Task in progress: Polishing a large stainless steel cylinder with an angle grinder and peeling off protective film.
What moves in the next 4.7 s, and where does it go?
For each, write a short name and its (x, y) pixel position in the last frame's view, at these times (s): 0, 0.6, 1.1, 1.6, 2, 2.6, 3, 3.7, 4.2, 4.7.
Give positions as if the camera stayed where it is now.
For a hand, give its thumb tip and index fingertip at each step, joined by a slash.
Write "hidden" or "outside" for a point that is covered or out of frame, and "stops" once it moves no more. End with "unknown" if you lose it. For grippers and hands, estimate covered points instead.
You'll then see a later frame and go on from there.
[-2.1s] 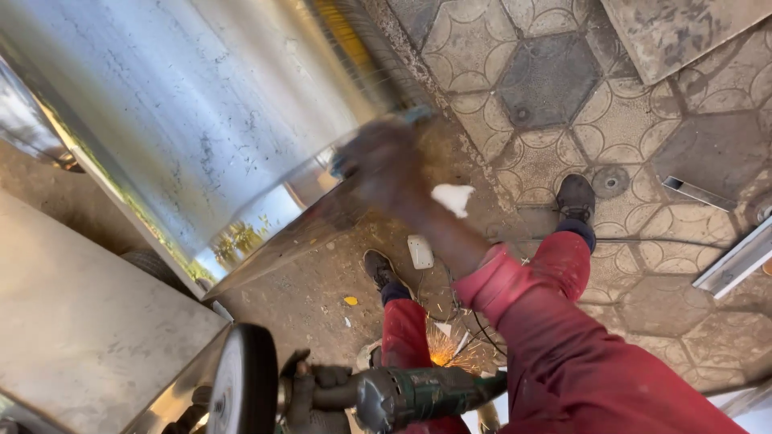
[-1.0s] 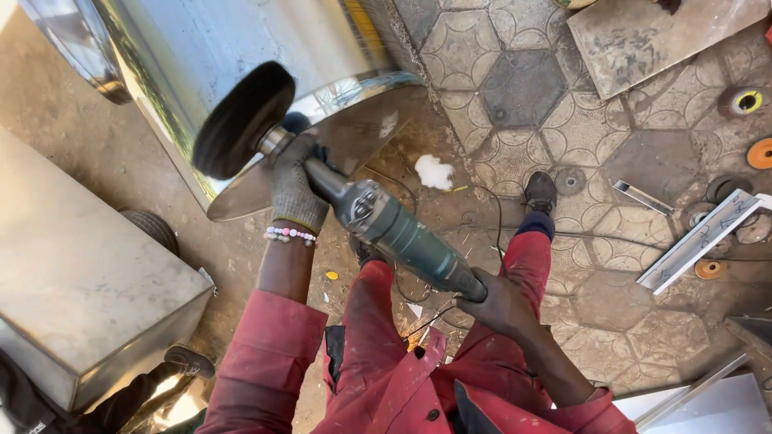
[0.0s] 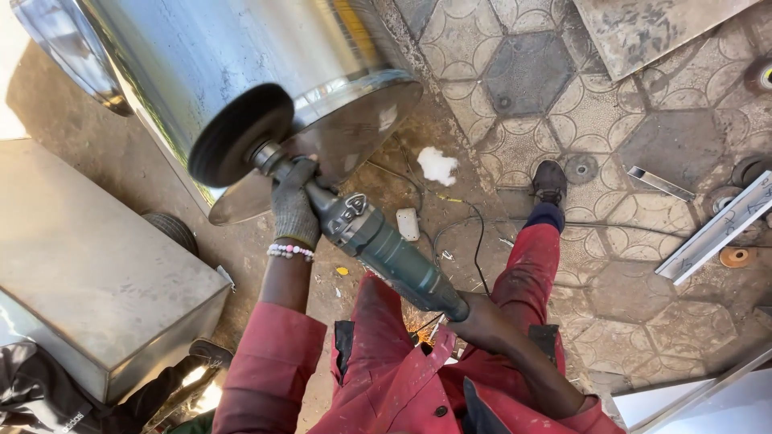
green angle grinder with black polishing wheel: (352, 224) (378, 214) (400, 207) (366, 213) (431, 180) (438, 170) (396, 192) (430, 180) (465, 165) (479, 159)
left hand: (321, 157)/(312, 159) (343, 143)/(327, 147) (364, 127)/(348, 139) (336, 140)/(322, 150) (406, 106)/(392, 116) (408, 96)/(396, 103) (363, 118)/(348, 119) (409, 99)/(393, 108) (456, 100)/(444, 100) (472, 104)/(453, 102)
right hand: (449, 327)/(451, 317) (461, 316)/(466, 308) (473, 319)/(479, 305) (456, 313)/(460, 300) (484, 302)/(489, 300) (497, 292)/(504, 290) (476, 301)/(479, 291) (481, 299)/(491, 289) (495, 284)/(501, 281) (500, 275)/(504, 272)

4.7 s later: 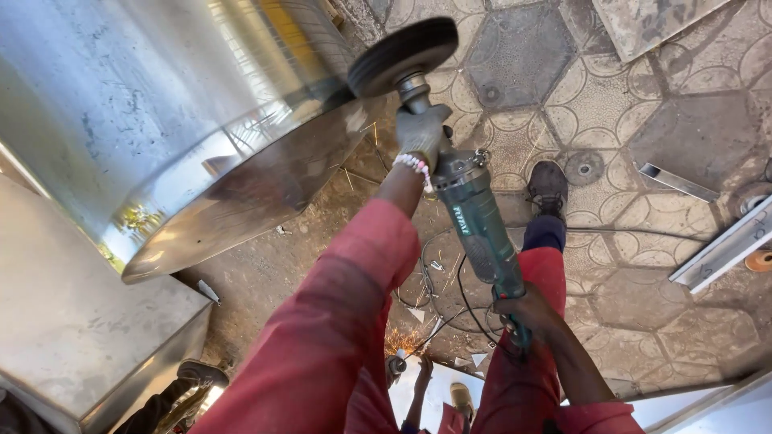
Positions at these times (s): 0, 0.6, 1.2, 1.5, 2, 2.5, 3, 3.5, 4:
green angle grinder with black polishing wheel: (461, 177) (460, 184) (460, 197) (469, 210) (375, 234) (431, 181) (445, 176) (325, 275) (425, 204)
left hand: (448, 113)/(426, 109) (449, 116)/(427, 113) (443, 144)/(433, 142) (453, 147)/(441, 145) (354, 162)/(334, 163) (423, 118)/(410, 112) (434, 112)/(419, 105) (274, 222)/(257, 220) (397, 149)/(380, 141)
right hand: (493, 309)/(497, 303) (496, 313)/(503, 308) (514, 322)/(522, 318) (507, 345)/(513, 344) (464, 346)/(459, 327) (459, 312)/(464, 307) (460, 299)/(466, 296) (441, 351)/(434, 328) (472, 322)/(480, 319)

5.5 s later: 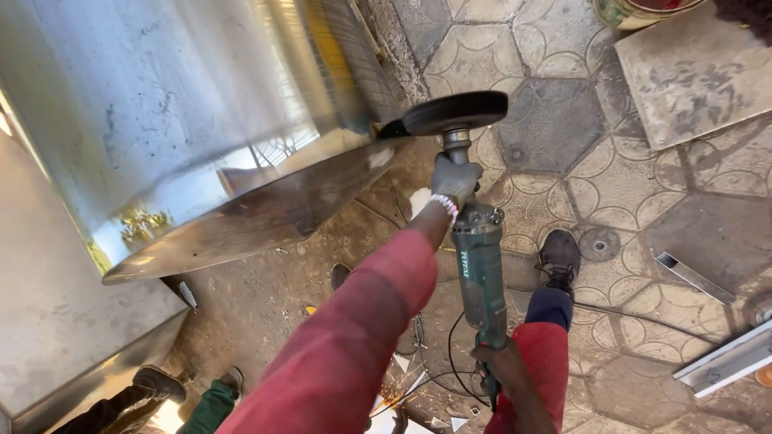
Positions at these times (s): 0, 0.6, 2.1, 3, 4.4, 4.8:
green angle grinder with black polishing wheel: (476, 229) (381, 311) (419, 280) (459, 258) (394, 300) (457, 281)
left hand: (476, 171)/(460, 161) (338, 250)/(323, 243) (369, 212)/(357, 203) (433, 182)/(418, 171) (347, 245)/(334, 242) (409, 215)/(395, 210)
right hand: (472, 354)/(478, 355) (452, 424)/(456, 405) (496, 432)/(505, 427) (501, 425)/(512, 427) outside outside/(522, 429)

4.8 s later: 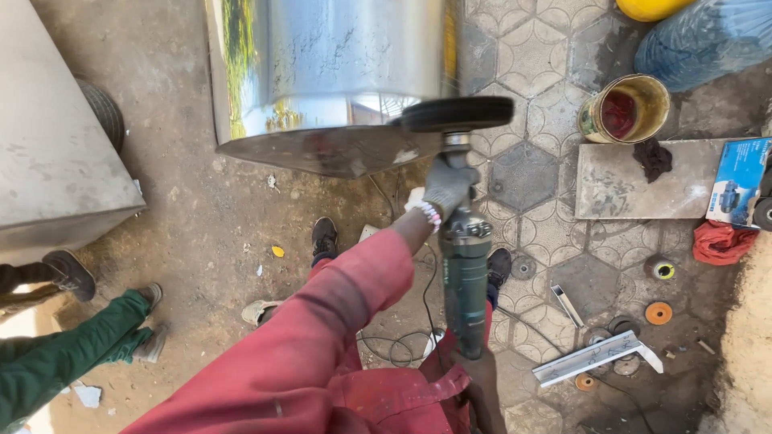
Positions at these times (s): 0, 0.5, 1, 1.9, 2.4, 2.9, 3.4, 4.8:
green angle grinder with black polishing wheel: (464, 235) (345, 226) (404, 226) (346, 219) (471, 227) (410, 235) (279, 219) (327, 241)
left hand: (474, 177)/(466, 171) (330, 170)/(319, 162) (403, 164)/(392, 159) (349, 158)/(333, 149) (490, 179)/(480, 167) (413, 168)/(404, 163) (253, 174)/(243, 170) (275, 184)/(264, 185)
right hand: (449, 356)/(454, 353) (401, 335)/(405, 317) (420, 341)/(428, 339) (394, 332)/(389, 314) (440, 333)/(443, 335) (432, 347)/(435, 343) (346, 310)/(351, 298) (410, 348)/(421, 338)

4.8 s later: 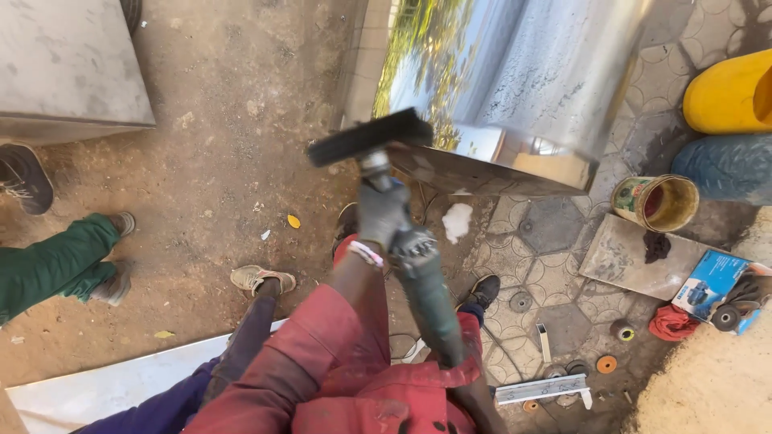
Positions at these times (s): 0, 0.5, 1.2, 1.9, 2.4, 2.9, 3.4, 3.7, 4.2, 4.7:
green angle grinder with black polishing wheel: (414, 253) (418, 247) (533, 288) (525, 287) (445, 250) (551, 279) (495, 275) (471, 270) (545, 274) (503, 284)
left hand: (404, 191)/(397, 190) (415, 186)/(410, 184) (557, 231)/(549, 213) (556, 230)/(555, 224) (465, 196)/(452, 184) (590, 242)/(573, 226) (539, 253)/(536, 237) (520, 223)/(520, 219) (579, 242)/(563, 228) (553, 244)/(551, 237)
right hand: (454, 370)/(459, 359) (438, 355)/(451, 340) (498, 395)/(505, 401) (483, 386)/(486, 389) (458, 365)/(453, 354) (492, 369)/(496, 373) (472, 377)/(473, 359) (457, 360)/(452, 356) (481, 355)/(483, 355) (470, 386)/(463, 386)

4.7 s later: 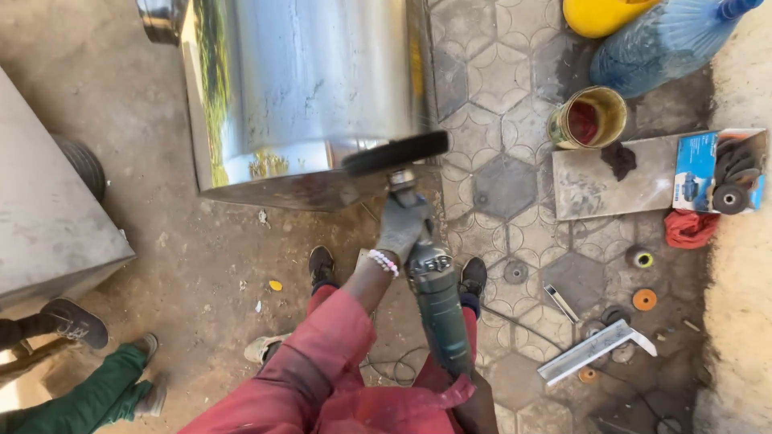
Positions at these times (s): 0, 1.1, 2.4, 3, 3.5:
green angle grinder with black polishing wheel: (431, 270) (448, 261) (348, 252) (340, 252) (326, 270)
left hand: (431, 216)/(425, 212) (431, 199)/(423, 186) (321, 201)/(311, 197) (326, 190)/(311, 190) (317, 206)/(312, 201)
right hand: (458, 381)/(455, 383) (458, 379)/(472, 382) (417, 354)/(424, 335) (379, 386)/(387, 385) (331, 400)/(336, 402)

